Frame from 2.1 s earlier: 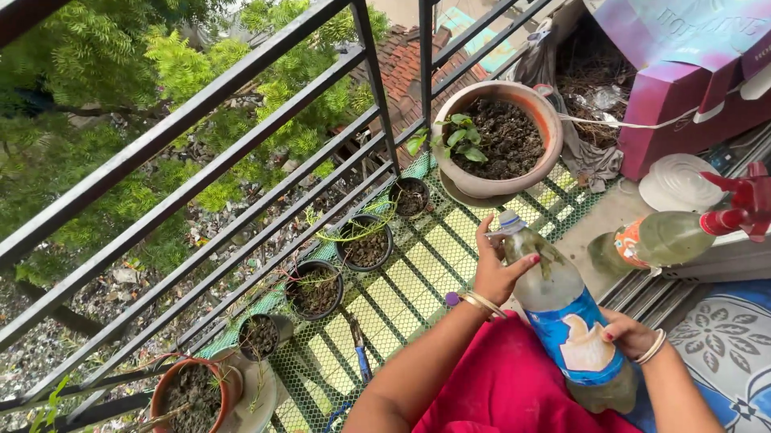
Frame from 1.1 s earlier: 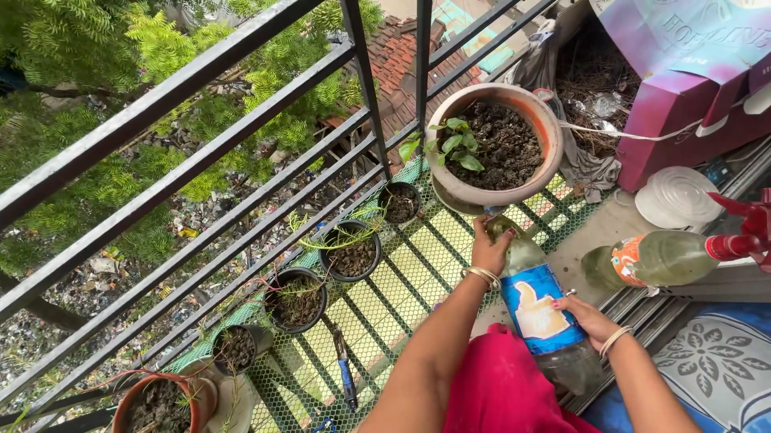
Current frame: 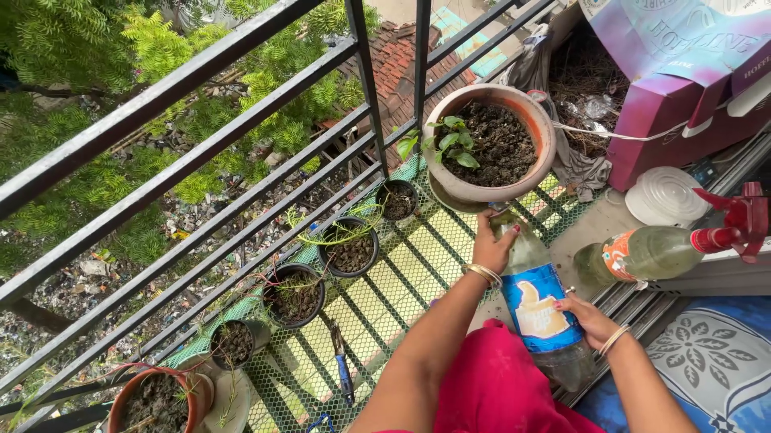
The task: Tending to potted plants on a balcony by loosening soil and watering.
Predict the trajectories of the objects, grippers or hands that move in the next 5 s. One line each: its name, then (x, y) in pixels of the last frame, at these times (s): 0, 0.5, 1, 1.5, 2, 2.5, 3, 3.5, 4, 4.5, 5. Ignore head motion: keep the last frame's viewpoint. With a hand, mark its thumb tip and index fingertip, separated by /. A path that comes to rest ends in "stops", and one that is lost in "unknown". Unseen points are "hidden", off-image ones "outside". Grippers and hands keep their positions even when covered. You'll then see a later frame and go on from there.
large plastic bottle with blue label: (538, 301) (545, 304) (543, 305) (569, 317) (571, 315) (530, 282) (528, 277) (525, 277) (522, 275) stops
left hand: (516, 229)/(498, 213) (510, 219)/(510, 232) (518, 218)/(504, 207) (563, 229)/(569, 225) (549, 253)/(547, 241) (476, 216)/(476, 210) (462, 212)/(463, 207) (457, 211)/(460, 210) (451, 210)/(455, 209) stops
right hand: (557, 302)/(544, 297) (574, 318)/(556, 303) (573, 322)/(558, 299) (600, 348)/(575, 317) (611, 379)/(607, 339) (577, 331)/(586, 296) (579, 321)/(589, 290) (575, 318)/(590, 289) (573, 314)/(590, 286) (569, 312)/(588, 285) (568, 311)/(586, 282)

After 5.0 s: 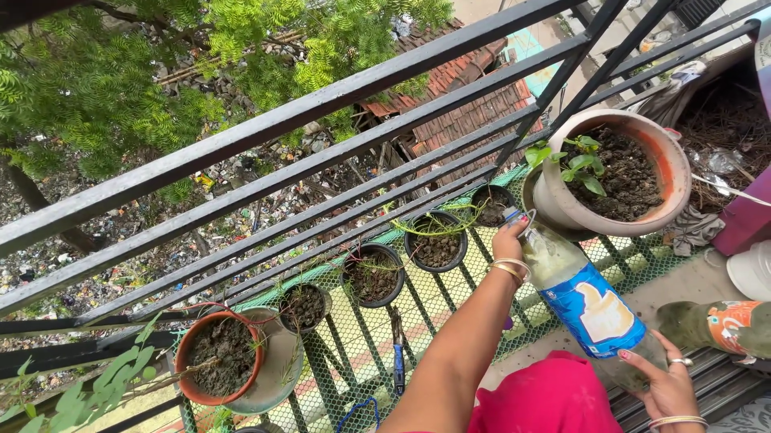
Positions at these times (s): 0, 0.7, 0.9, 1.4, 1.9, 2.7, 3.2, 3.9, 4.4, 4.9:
large plastic bottle with blue label: (583, 302) (583, 320) (581, 321) (578, 319) (580, 321) (579, 322) (555, 331) (535, 324) stops
left hand: (523, 221)/(525, 219) (514, 258)/(513, 251) (504, 262)/(504, 253) (490, 263)/(494, 254) (491, 265)/(495, 256) (496, 259)/(498, 252) (465, 288)/(464, 279) (438, 288)/(438, 280) (443, 285)/(445, 276) (441, 283)/(444, 273)
right hand: (626, 355)/(648, 331) (643, 374)/(650, 334) (644, 372)/(652, 331) (643, 370)/(654, 328) (645, 375)/(657, 333) (644, 375)/(653, 333) (626, 368)/(626, 322) (606, 361)/(609, 314) (611, 365)/(618, 316) (609, 362)/(618, 314)

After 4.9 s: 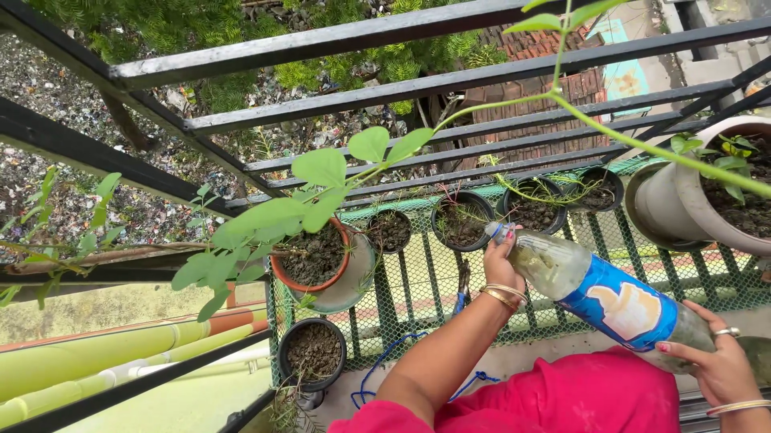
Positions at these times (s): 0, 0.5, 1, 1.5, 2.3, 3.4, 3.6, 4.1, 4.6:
large plastic bottle with blue label: (599, 292) (578, 285) (536, 289) (532, 290) (533, 292) (489, 317) stops
left hand: (509, 234)/(514, 226) (487, 233)/(486, 224) (446, 240)/(447, 232) (442, 237)/(445, 230) (443, 237)/(446, 230) (395, 284)/(396, 276) stops
right hand: (663, 345)/(683, 304) (641, 334)/(654, 288) (602, 337)/(614, 294) (596, 337)/(611, 294) (596, 339)/(612, 296) (561, 350)/(563, 303) (558, 351)/(564, 304) (558, 355)/(566, 308) (561, 356)/(572, 308)

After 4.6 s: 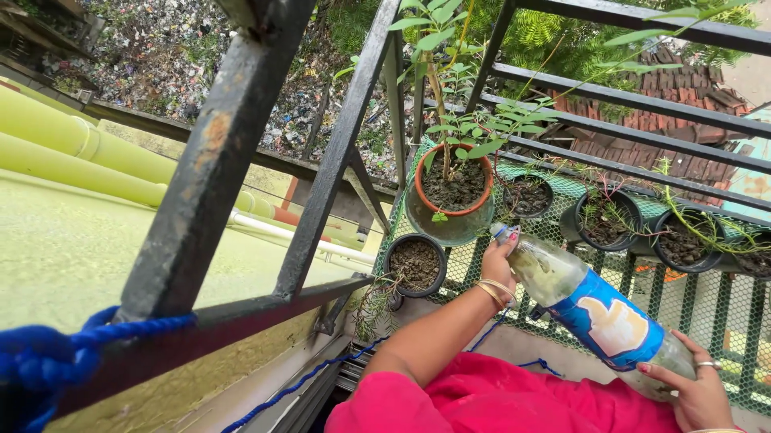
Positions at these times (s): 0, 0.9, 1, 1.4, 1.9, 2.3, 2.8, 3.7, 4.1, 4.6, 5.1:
large plastic bottle with blue label: (590, 308) (595, 312) (593, 310) (593, 308) (596, 309) (589, 302) (556, 306) (556, 311) stops
left hand: (512, 237)/(516, 234) (514, 236)/(518, 233) (514, 236)/(517, 232) (513, 234)/(517, 230) (513, 234)/(520, 230) (498, 240)/(502, 234) (460, 269)/(463, 259) (455, 272)/(457, 264) (456, 265)/(460, 258) (457, 267)/(461, 260) (453, 271)/(457, 263)
right hand: (644, 369)/(671, 334) (650, 370)/(676, 334) (651, 369)/(676, 333) (650, 367)/(676, 332) (655, 366)/(680, 329) (653, 356)/(673, 316) (626, 346)/(634, 299) (624, 352)/(637, 300) (623, 352)/(638, 304) (622, 354)/(634, 304) (617, 354)/(630, 302)

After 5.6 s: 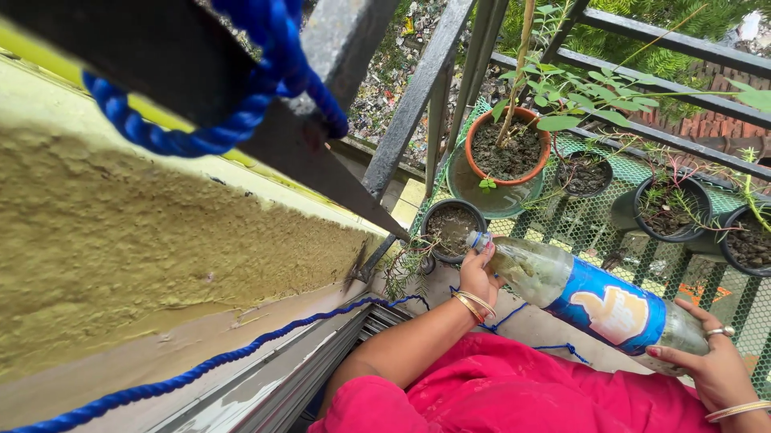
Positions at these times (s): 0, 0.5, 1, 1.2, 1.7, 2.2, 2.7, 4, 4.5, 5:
large plastic bottle with blue label: (590, 300) (638, 285) outside outside outside outside outside outside hidden hidden
purple bottle cap: hidden (720, 352) hidden hidden hidden hidden outside outside hidden hidden
left hand: (489, 245)/(496, 238) (578, 236)/(584, 209) outside outside outside (736, 345)/(751, 341) outside outside outside outside
right hand: (653, 352)/(676, 303) (639, 349)/(668, 305) outside outside outside outside outside outside outside outside

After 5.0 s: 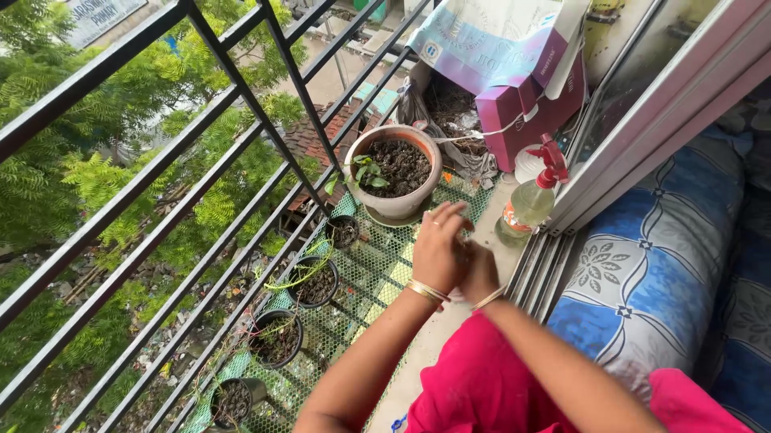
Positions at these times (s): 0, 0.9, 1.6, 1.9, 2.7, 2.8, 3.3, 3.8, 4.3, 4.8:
large plastic bottle with blue label: hidden (444, 234) (536, 173) (541, 158) stops
spray bottle with red trigger: (530, 202) (511, 193) (578, 290) (551, 294) (600, 214) (598, 216) (563, 242) (535, 261) (528, 263) (536, 274)
left hand: (467, 249)/(471, 240) (442, 190)/(435, 192) (557, 104)/(548, 111) (555, 129)/(540, 112) (528, 246)/(530, 250) (530, 249)/(532, 254) (549, 293)/(570, 308) (554, 309)/(592, 326) (562, 307)/(597, 330) unknown
right hand: (445, 266)/(446, 253) (513, 170)/(518, 165) (609, 254)/(617, 233) (570, 258)/(568, 240) (662, 163)/(673, 145) (661, 166)/(670, 139) (568, 187)/(554, 150) (497, 216)/(483, 206) (477, 224)/(462, 213) (487, 231)/(474, 226)

